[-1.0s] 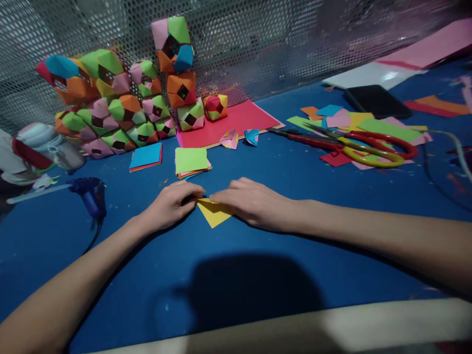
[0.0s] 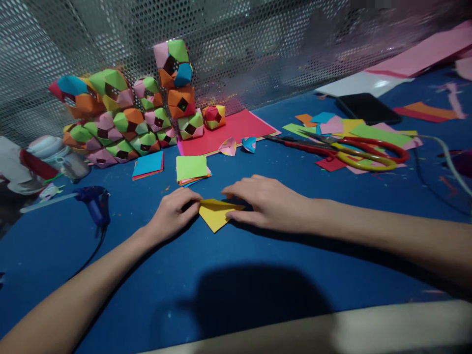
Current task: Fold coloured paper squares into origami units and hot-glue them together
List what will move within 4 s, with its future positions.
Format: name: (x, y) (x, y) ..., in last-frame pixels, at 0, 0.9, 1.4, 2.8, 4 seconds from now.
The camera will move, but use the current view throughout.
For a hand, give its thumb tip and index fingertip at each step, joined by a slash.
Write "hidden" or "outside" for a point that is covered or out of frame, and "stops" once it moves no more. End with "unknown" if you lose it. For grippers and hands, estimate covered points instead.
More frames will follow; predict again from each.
yellow paper square: (216, 213) (221, 198) (220, 198) (219, 212) (220, 212)
right hand: (230, 216)/(223, 199) (232, 198)/(222, 168) (230, 197)/(220, 170) (227, 214)/(221, 212) (232, 217)/(231, 218)

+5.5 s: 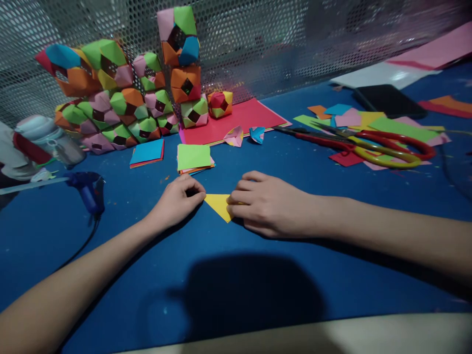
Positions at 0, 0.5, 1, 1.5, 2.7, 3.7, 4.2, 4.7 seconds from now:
yellow paper square: (221, 205) (223, 206) (227, 205) (231, 204) (225, 205) (224, 199) (224, 200) (220, 192)
left hand: (203, 193)/(205, 198) (203, 194)/(209, 190) (208, 196)/(210, 204) (207, 199)/(208, 203) (210, 210)/(217, 201) (209, 200)/(213, 196) (206, 194)/(206, 183) (208, 189)/(204, 186)

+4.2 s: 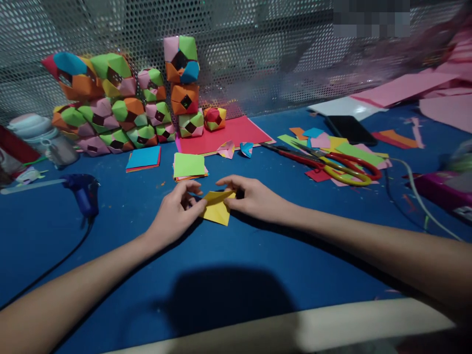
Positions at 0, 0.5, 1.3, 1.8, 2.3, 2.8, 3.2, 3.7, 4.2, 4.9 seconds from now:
yellow paper square: (218, 206) (215, 199) (216, 209) (217, 213) (218, 204) (215, 208) (212, 207) (210, 209) (219, 220) (226, 230)
left hand: (203, 201)/(203, 191) (204, 196)/(201, 193) (195, 207)/(199, 208) (199, 208)/(202, 210) (205, 204)/(204, 196) (211, 209)/(206, 197) (210, 209)/(206, 194) (207, 201)/(202, 196) (214, 208)/(217, 205) (226, 221)/(222, 226)
right hand: (227, 201)/(216, 189) (225, 201)/(219, 180) (225, 204)/(216, 192) (226, 212)/(214, 188) (224, 202)/(222, 193) (226, 201)/(223, 191) (226, 196)/(226, 187) (222, 198)/(224, 200) (227, 196)/(223, 190) (225, 208)/(221, 211)

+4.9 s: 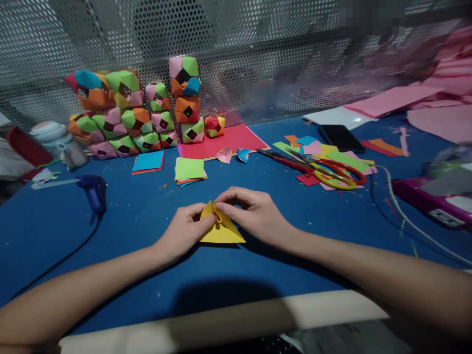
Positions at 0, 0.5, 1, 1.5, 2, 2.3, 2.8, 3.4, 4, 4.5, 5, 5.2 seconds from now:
yellow paper square: (220, 225) (216, 221) (213, 219) (214, 223) (214, 219) (213, 220) (213, 218) (214, 219) (215, 218) (219, 215) (222, 219) (223, 221)
left hand: (220, 217)/(217, 223) (215, 213)/(214, 219) (214, 212)/(212, 218) (214, 212)/(216, 214) (208, 213)/(217, 211) (209, 215)/(219, 210) (213, 210)/(218, 214) (213, 209)/(217, 211) (212, 210)/(217, 210) (209, 206)/(218, 207) (210, 213)/(219, 202) (216, 213)/(222, 212)
right hand: (219, 206)/(216, 208) (216, 210)/(214, 205) (218, 211)/(218, 212) (222, 209)/(213, 211) (228, 209)/(214, 213) (227, 211)/(214, 216) (220, 212)/(218, 215) (218, 216)/(218, 210) (220, 208)/(218, 212) (223, 207)/(220, 211) (228, 207)/(225, 211) (228, 209)/(225, 213)

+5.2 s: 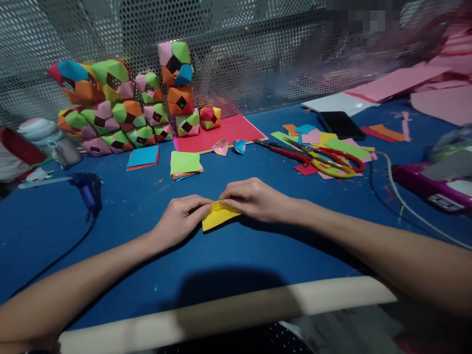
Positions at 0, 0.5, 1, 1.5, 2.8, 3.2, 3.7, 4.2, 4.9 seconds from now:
yellow paper square: (218, 214) (212, 209) (211, 211) (213, 219) (208, 208) (210, 205) (206, 206) (209, 209) (211, 211)
left hand: (211, 207)/(216, 206) (207, 199)/(209, 201) (211, 203)/(212, 203) (213, 208)/(214, 208) (200, 202)/(194, 202) (203, 207)/(198, 204) (200, 204)/(194, 203) (204, 201)/(197, 201) (208, 202)/(201, 203)
right hand: (222, 202)/(219, 207) (219, 193)/(215, 199) (220, 197)/(214, 203) (218, 200)/(215, 207) (219, 200)/(209, 203) (213, 193)/(217, 194) (217, 202)/(211, 204) (210, 199)/(208, 198) (208, 199)/(207, 202)

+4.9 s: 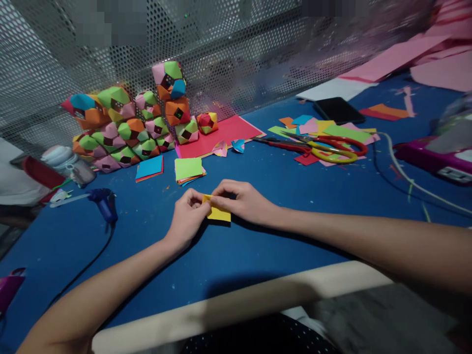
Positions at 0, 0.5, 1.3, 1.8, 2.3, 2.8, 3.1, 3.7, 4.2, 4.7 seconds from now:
yellow paper square: (218, 210) (220, 211) (219, 214) (216, 206) (210, 204) stops

